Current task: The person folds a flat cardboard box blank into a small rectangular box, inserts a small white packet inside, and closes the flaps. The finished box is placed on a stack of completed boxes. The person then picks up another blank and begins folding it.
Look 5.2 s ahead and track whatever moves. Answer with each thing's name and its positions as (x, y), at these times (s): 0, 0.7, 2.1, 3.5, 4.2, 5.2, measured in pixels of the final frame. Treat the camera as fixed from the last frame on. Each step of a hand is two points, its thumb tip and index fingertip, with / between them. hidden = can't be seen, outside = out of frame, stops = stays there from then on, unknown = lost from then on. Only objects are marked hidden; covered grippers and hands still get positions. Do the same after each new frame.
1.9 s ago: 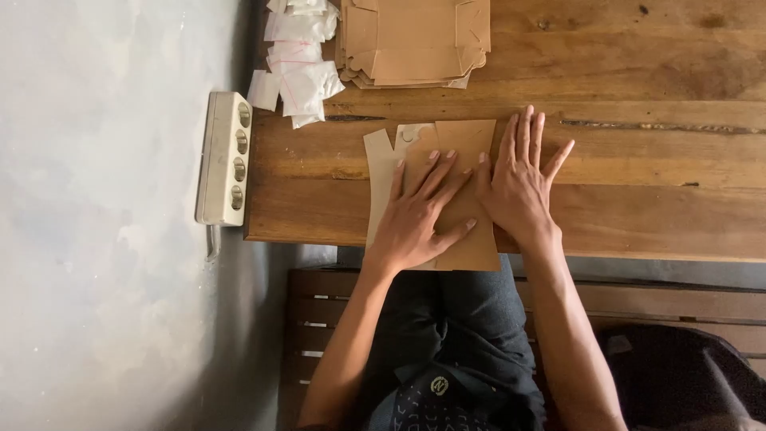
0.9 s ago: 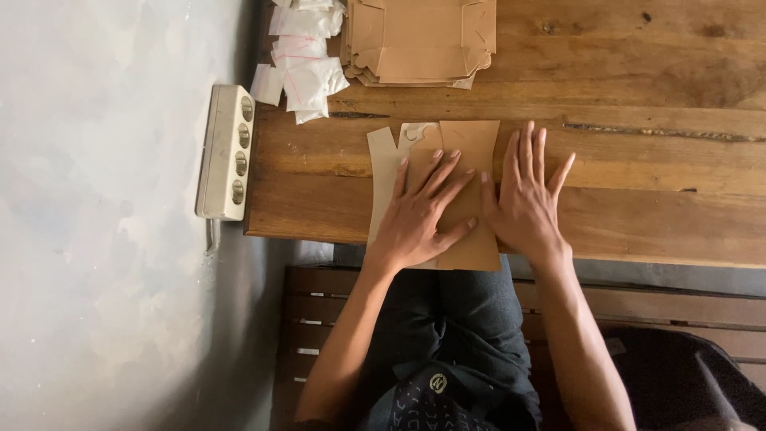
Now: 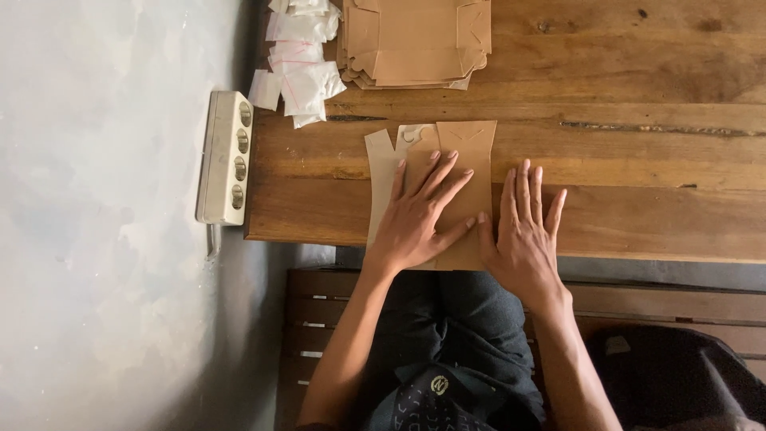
cardboard box blank: (438, 195) (438, 194) (438, 196) (503, 198) (483, 197) (470, 191)
left hand: (476, 223)/(472, 172) (477, 223)/(472, 171) (473, 224)/(468, 167) (497, 182)/(486, 133) (407, 204)/(386, 170) (469, 242)/(464, 194)
right hand: (480, 218)/(509, 171) (483, 177)/(514, 133) (484, 211)/(512, 163) (679, 189)/(600, 157) (445, 225)/(451, 191) (520, 201)/(516, 169)

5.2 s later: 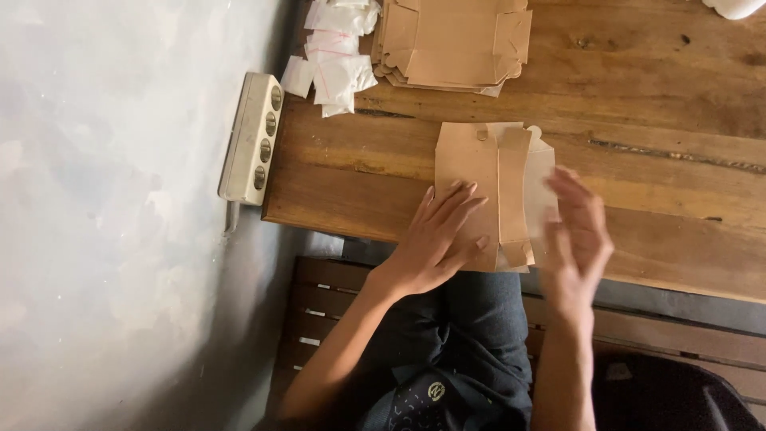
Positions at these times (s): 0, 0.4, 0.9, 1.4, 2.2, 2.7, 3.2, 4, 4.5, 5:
left hand: (487, 247)/(486, 200) (452, 217)/(452, 171) (443, 187)/(423, 142) (446, 161)/(435, 115) (449, 170)/(433, 128) (446, 177)/(434, 133) (442, 209)/(423, 165) (445, 178)/(431, 136) (442, 209)/(423, 164) (451, 151)/(433, 108)
right hand: (545, 211)/(544, 179) (478, 222)/(487, 185) (476, 222)/(487, 185) (472, 215)/(484, 181) (465, 207)/(486, 168) stops

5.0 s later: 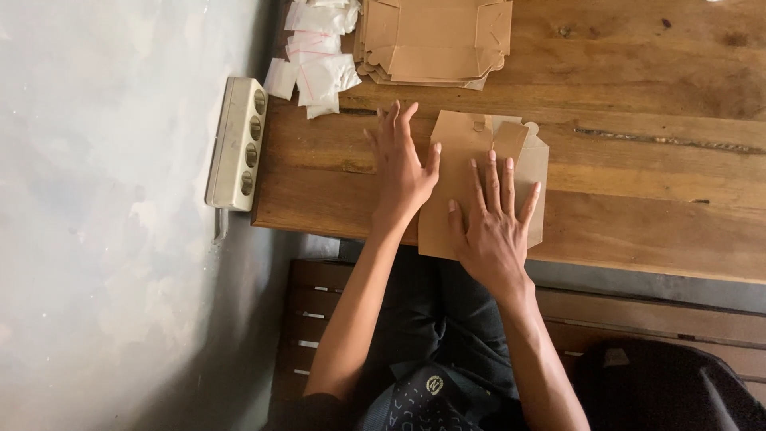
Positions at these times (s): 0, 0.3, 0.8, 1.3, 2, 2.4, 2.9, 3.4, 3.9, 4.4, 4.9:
cardboard box blank: (482, 184) (483, 184) (484, 185) (482, 185) (483, 185) (482, 186) (481, 186) (486, 187) (490, 187) (449, 186) (448, 186)
left hand: (438, 147)/(416, 105) (433, 180)/(414, 137) (432, 196)/(411, 153) (437, 149)/(417, 106) (428, 202)/(409, 158) (437, 163)/(419, 119) (434, 165)/(419, 120) (451, 220)/(445, 169) (505, 195)/(505, 123) (366, 182)/(352, 127) (466, 229)/(420, 167)
right hand: (451, 204)/(472, 163) (452, 204)/(471, 163) (453, 205)/(471, 164) (452, 205)/(471, 164) (453, 204)/(470, 164) (451, 206)/(470, 165) (454, 211)/(493, 158) (566, 210)/(577, 167) (557, 208)/(573, 168) (555, 210)/(569, 168) (487, 220)/(487, 189)

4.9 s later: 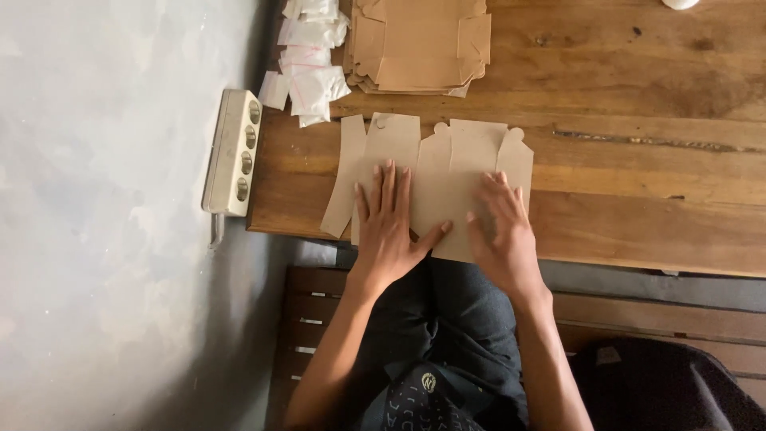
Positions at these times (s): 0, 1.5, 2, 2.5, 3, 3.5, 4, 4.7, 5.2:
cardboard box blank: (433, 187) (463, 111) (468, 92) stops
left hand: (452, 227)/(407, 170) (376, 100)/(370, 79) (501, 149)/(495, 148) (502, 90)/(500, 103) (500, 106)/(501, 113) (501, 91)/(504, 97) (498, 90)/(506, 96) (511, 105)/(512, 116) (509, 108)/(508, 119)
right hand: (472, 218)/(471, 188) (538, 151)/(532, 119) (579, 153)/(554, 120) (560, 133)/(541, 113) (533, 119)/(543, 122) (541, 111)/(542, 107) (546, 109)/(554, 111) (527, 122)/(529, 118) (522, 119)/(532, 123)

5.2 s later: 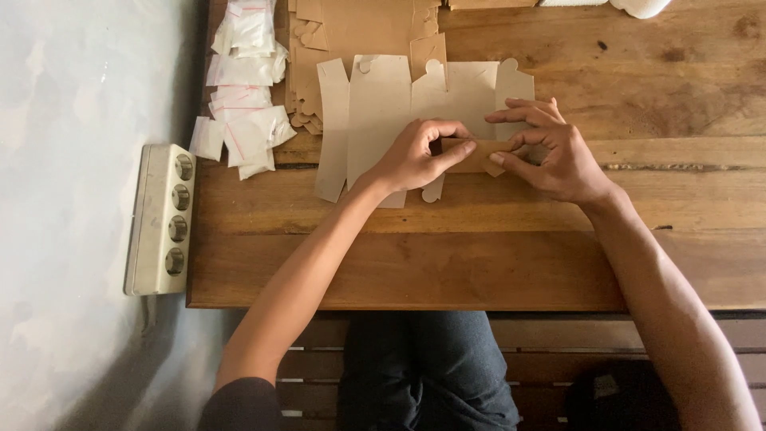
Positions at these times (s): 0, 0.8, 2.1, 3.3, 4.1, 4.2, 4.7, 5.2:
cardboard box blank: (427, 126) (426, 124) (427, 123) (432, 104) (435, 107) (435, 106) (440, 104) (443, 104)
left hand: (474, 148)/(475, 159) (482, 155)/(480, 156) (411, 197)/(426, 149) (442, 171)/(450, 154) (449, 154)/(456, 153) (443, 152)/(455, 148) (460, 150)/(457, 166) (465, 155)/(446, 164)
right hand: (490, 157)/(502, 160) (489, 167)/(500, 165) (491, 148)/(493, 157) (501, 139)/(493, 144) (494, 131)/(488, 144) (498, 129)/(490, 143) (493, 137)/(495, 160) (488, 139)/(490, 160)

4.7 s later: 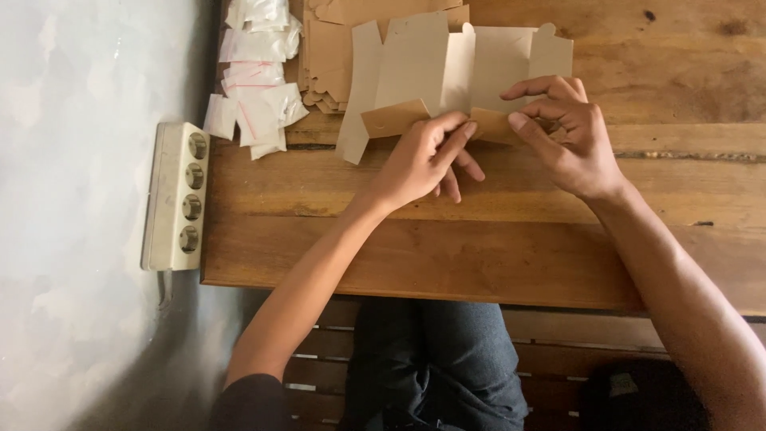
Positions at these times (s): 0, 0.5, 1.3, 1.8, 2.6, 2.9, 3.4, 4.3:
left hand: (474, 133)/(471, 150) (481, 138)/(460, 148) (472, 151)/(460, 168) (474, 149)/(460, 163) (486, 155)/(472, 161) (477, 148)/(463, 163) (482, 155)/(465, 162) (504, 147)/(509, 128)
right hand: (513, 118)/(515, 143) (508, 120)/(509, 143) (493, 139)/(491, 138) (490, 139)/(491, 136) (495, 140)/(495, 130) (495, 141)/(495, 134) (493, 145)/(499, 136) (498, 143)/(503, 132)

